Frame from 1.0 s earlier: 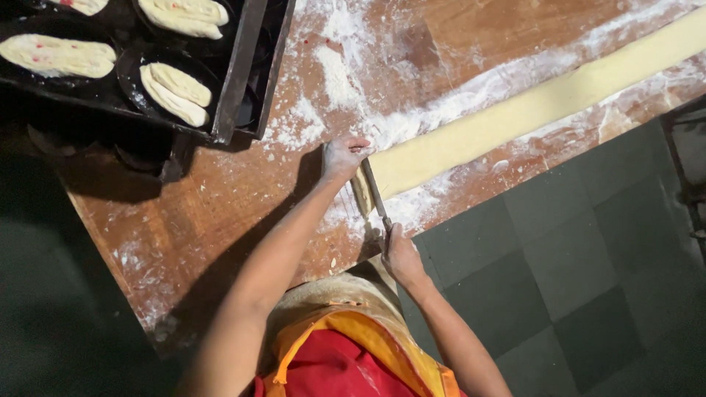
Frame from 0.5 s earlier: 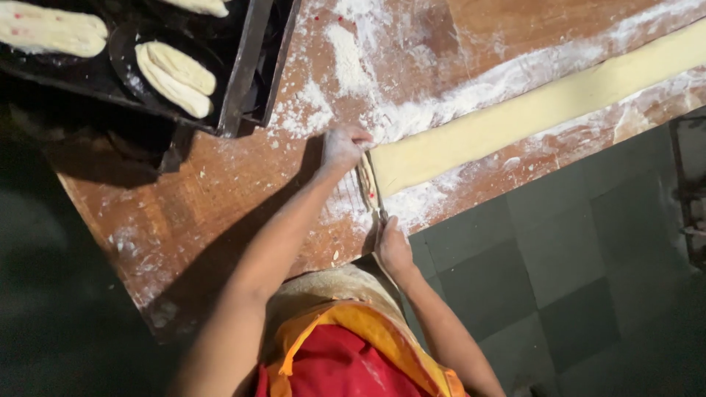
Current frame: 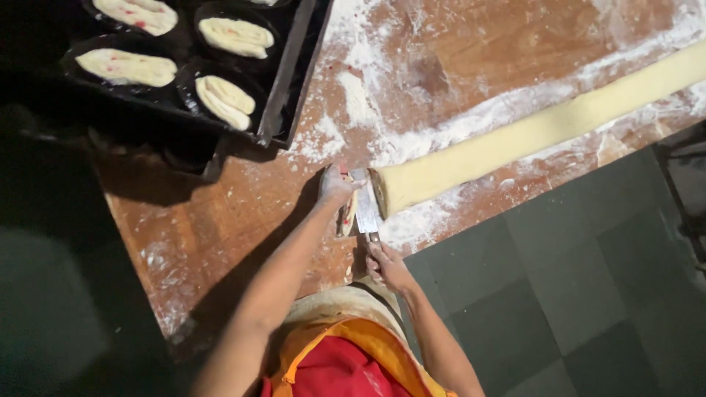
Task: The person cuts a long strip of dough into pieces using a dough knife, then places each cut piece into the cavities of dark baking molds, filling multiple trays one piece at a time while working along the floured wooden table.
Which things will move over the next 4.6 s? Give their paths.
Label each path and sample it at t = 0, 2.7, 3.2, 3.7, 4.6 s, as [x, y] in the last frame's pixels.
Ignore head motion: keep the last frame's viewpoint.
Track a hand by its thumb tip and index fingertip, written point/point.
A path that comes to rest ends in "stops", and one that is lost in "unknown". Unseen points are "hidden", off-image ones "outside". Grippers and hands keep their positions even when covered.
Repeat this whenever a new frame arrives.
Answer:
dough knife: [366, 210] hidden hidden [433, 164] [438, 189]
dark baking tray with oval molds: [143, 55] [143, 55] outside [68, 116] [192, 331]
dough slice with red bits: [347, 210] outside outside [111, 77] [214, 290]
left hand: [364, 182]/[347, 163] [23, 62]/outside outside [101, 240]/[100, 248] outside

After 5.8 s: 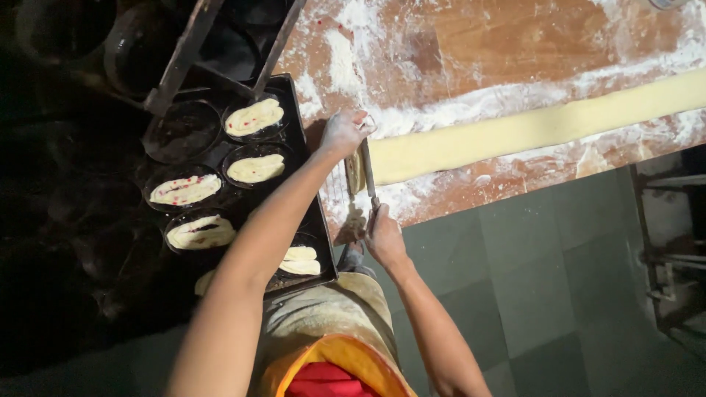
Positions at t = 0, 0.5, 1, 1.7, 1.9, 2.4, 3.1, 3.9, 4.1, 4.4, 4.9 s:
dough knife: [370, 180] [365, 180] [363, 178] [353, 175] [357, 149] [222, 83] [244, 52] [363, 166] [358, 169] [355, 170] [355, 175]
dough slice with red bits: [355, 172] [355, 172] [354, 168] [335, 174] [323, 175] [183, 161] [146, 100] [130, 116] stops
left hand: [373, 129]/[362, 113] [366, 132]/[365, 126] [364, 136]/[360, 127] [339, 172]/[331, 155] [331, 179]/[331, 162] [165, 155]/[164, 146] [130, 120]/[123, 93] [317, 137]/[316, 117] [359, 124]/[353, 108] [358, 125]/[353, 115] [348, 126]/[353, 119]
right hand: [366, 215]/[378, 215] [360, 222]/[372, 216] [359, 214]/[367, 215] [350, 218]/[350, 215] [340, 208]/[345, 195] [216, 164]/[225, 147] [209, 119]/[223, 106] [366, 214]/[371, 204] [362, 209]/[369, 202] [360, 209]/[367, 205] [359, 204]/[359, 211]

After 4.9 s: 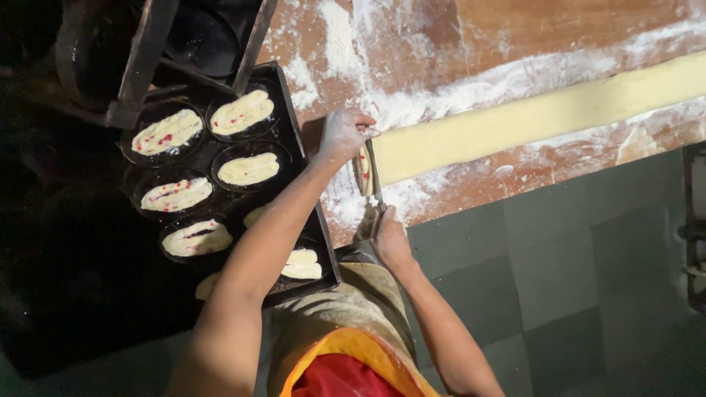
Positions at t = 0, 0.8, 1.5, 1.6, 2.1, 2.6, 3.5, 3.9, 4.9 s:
dough knife: [376, 180] [373, 168] [116, 221] [91, 245] [155, 236] [381, 206] [374, 179] [373, 182] [372, 186]
dough slice with red bits: [364, 170] [349, 192] [92, 327] [78, 336] [100, 309] [111, 352] stops
dough slice with red bits: hidden hidden hidden hidden hidden hidden [357, 174] [358, 174] [356, 196]
left hand: [367, 130]/[373, 121] [351, 186]/[346, 170] [95, 313]/[88, 296] [83, 324]/[79, 306] [110, 304]/[110, 279] [154, 319]/[150, 291] [359, 172]/[350, 159] [357, 174]/[350, 158] [362, 146]/[354, 130]
right hand: [380, 211]/[381, 216] [362, 212]/[368, 208] [159, 285]/[152, 263] [139, 298]/[134, 280] [195, 289]/[185, 274] [376, 261]/[380, 247] [384, 231]/[389, 222] [384, 232]/[389, 224] [381, 232]/[389, 229]

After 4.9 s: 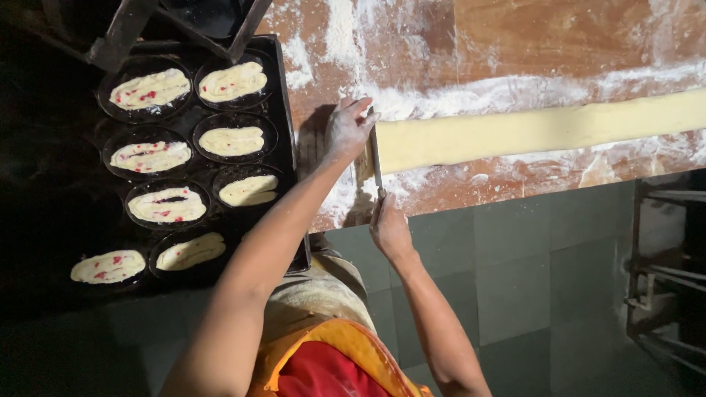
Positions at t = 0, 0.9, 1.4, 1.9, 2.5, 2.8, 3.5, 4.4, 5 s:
dough knife: [376, 158] [374, 161] [369, 154] [365, 133] [44, 143] [132, 162] [415, 193] [394, 179] [397, 180]
dough slice with red bits: [365, 160] [363, 154] [356, 170] [300, 186] [50, 215] [68, 206] [90, 220] stops
left hand: [375, 116]/[370, 100] [374, 119]/[361, 101] [353, 169]/[356, 147] [295, 189]/[294, 164] [45, 214]/[49, 193] [48, 215]/[48, 195] [201, 208]/[203, 197] [398, 136]/[388, 125] [392, 143]/[380, 122]
right hand: [378, 202]/[385, 201] [370, 196]/[380, 194] [364, 193]/[371, 192] [324, 194]/[333, 179] [84, 208]/[95, 200] [154, 208]/[152, 198] [409, 245]/[417, 233] [398, 221]/[404, 220] [393, 215]/[401, 215]

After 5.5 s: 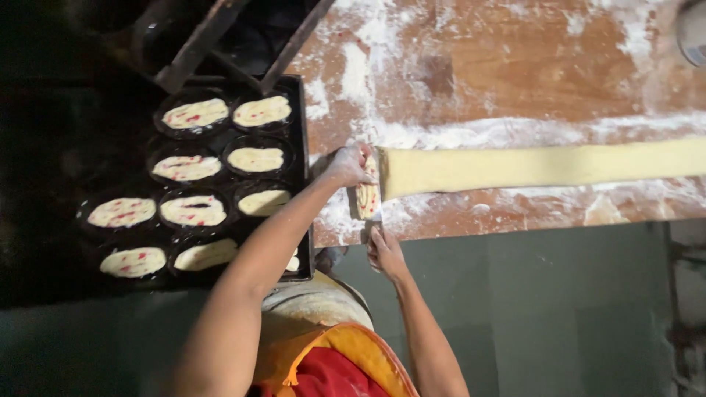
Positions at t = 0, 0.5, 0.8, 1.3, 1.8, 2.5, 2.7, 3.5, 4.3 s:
dough knife: [377, 193] [365, 151] [271, 92] [184, 72] [238, 105] [420, 205] [415, 193] [417, 189] [396, 197]
dough slice with red bits: [367, 190] [327, 177] [200, 138] [120, 130] [133, 142] [130, 152] stops
dough slice with red bits: hidden hidden hidden hidden hidden hidden hidden [405, 187] [386, 201]
left hand: [374, 185]/[365, 160] [320, 184]/[333, 170] [164, 145]/[169, 122] [83, 127]/[95, 109] [112, 147]/[114, 129] [171, 159]/[158, 122] [328, 163]/[333, 145] [422, 153]/[417, 144] [390, 190]/[384, 173]
right hand: [373, 230]/[372, 241] [328, 206]/[332, 198] [235, 160]/[249, 139] [149, 138]/[165, 128] [199, 162]/[209, 157] [405, 245]/[411, 240] [412, 238]/[419, 230] [418, 226]/[424, 226] [393, 227]/[391, 231]

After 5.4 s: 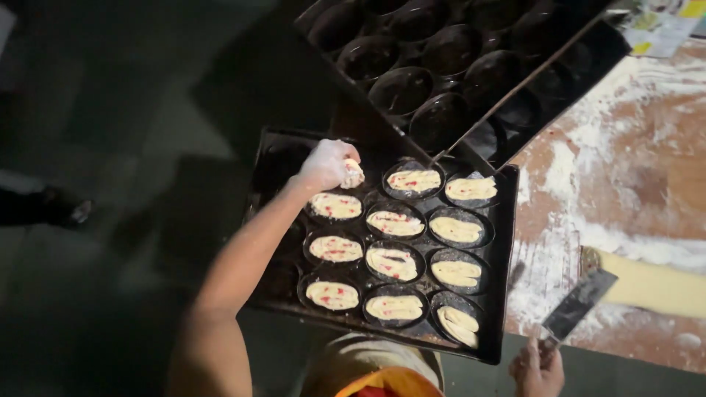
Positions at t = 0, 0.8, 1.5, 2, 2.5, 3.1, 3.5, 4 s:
dough knife: [576, 308] [602, 308] [626, 308] [610, 313] [585, 311] [590, 287] [604, 267] [318, 224]
dough slice with red bits: [350, 173] [350, 172] [359, 186] stops
dough slice with red bits: hidden hidden [603, 305] [603, 305] [602, 305] [600, 309] [558, 312] [281, 302]
left hand: [352, 171]/[355, 162] [329, 165]/[336, 155] [609, 276]/[604, 257] [604, 269]/[600, 256] [605, 272]/[592, 258] [580, 299]/[581, 281] [549, 309]/[553, 294] [275, 292]/[270, 276]
right hand: [531, 340]/[531, 341] outside [628, 364]/[630, 359] [615, 362]/[616, 358] [586, 349]/[587, 351] [585, 328]/[581, 321] [566, 309]/[562, 296] [323, 287]/[326, 278]

